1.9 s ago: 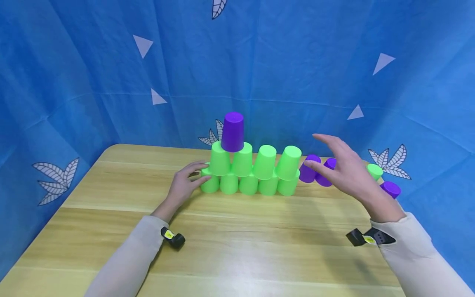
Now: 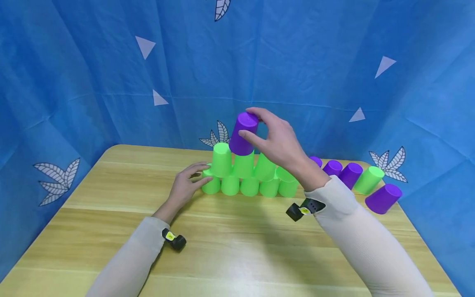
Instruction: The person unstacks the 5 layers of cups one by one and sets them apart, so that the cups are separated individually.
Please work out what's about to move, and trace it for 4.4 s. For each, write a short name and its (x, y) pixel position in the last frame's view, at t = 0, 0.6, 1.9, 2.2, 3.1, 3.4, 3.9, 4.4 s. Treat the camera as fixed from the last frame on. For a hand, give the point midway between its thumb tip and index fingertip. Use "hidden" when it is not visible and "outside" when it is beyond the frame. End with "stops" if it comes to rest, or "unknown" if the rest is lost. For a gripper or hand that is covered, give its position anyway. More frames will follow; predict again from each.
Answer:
purple plastic cup: hidden (287, 145) (351, 186) (354, 190) (360, 195) stops

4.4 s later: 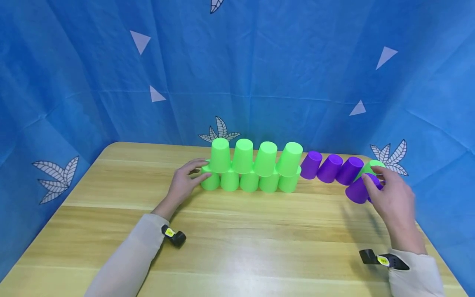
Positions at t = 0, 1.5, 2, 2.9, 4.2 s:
green plastic cup: (289, 159) (290, 160) (312, 167) (337, 180) (337, 184)
right hand: (367, 170) (297, 149) (319, 157) (342, 168) (344, 169)

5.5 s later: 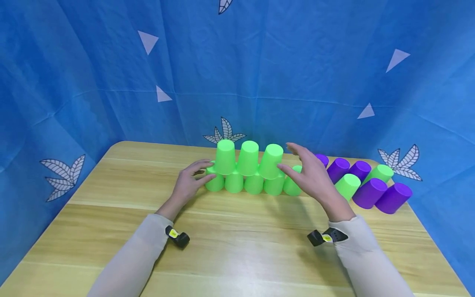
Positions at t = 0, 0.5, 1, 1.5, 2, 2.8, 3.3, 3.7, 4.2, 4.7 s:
green plastic cup: (271, 161) (270, 161) (282, 163) (310, 173) (328, 173) (322, 185) stops
right hand: (284, 154) (273, 149) (288, 153) (314, 161) (333, 162) (326, 173) (326, 174) (327, 172) (318, 166) (273, 157)

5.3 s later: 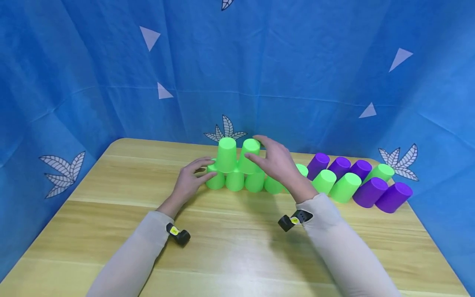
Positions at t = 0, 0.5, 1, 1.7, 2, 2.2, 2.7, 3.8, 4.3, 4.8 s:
green plastic cup: (249, 156) (265, 163) (305, 179) (351, 201) (373, 207) (387, 211) (409, 219) (417, 217) stops
right hand: (252, 145) (269, 152) (310, 167) (356, 189) (379, 195) (393, 200) (420, 207) (336, 177) (273, 166) (237, 147)

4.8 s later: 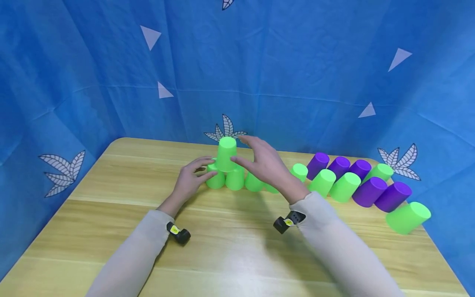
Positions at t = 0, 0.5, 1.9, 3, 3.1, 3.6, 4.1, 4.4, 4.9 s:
green plastic cup: (226, 154) (226, 155) (312, 199) (372, 211) (374, 211) (384, 213) (391, 213) stops
right hand: (237, 147) (228, 144) (316, 188) (374, 198) (376, 198) (385, 198) (363, 185) (332, 179) (301, 170)

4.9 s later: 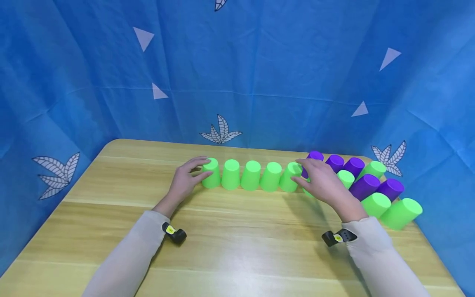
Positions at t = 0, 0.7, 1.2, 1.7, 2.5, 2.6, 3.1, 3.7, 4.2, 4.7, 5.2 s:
green plastic cup: (290, 177) (292, 180) (305, 193) (322, 194) (345, 203) (345, 203) (348, 205) (351, 203) stops
right hand: (295, 169) (293, 170) (309, 182) (327, 183) (344, 191) (345, 191) (347, 193) (346, 188) (308, 182) (279, 170) (271, 168)

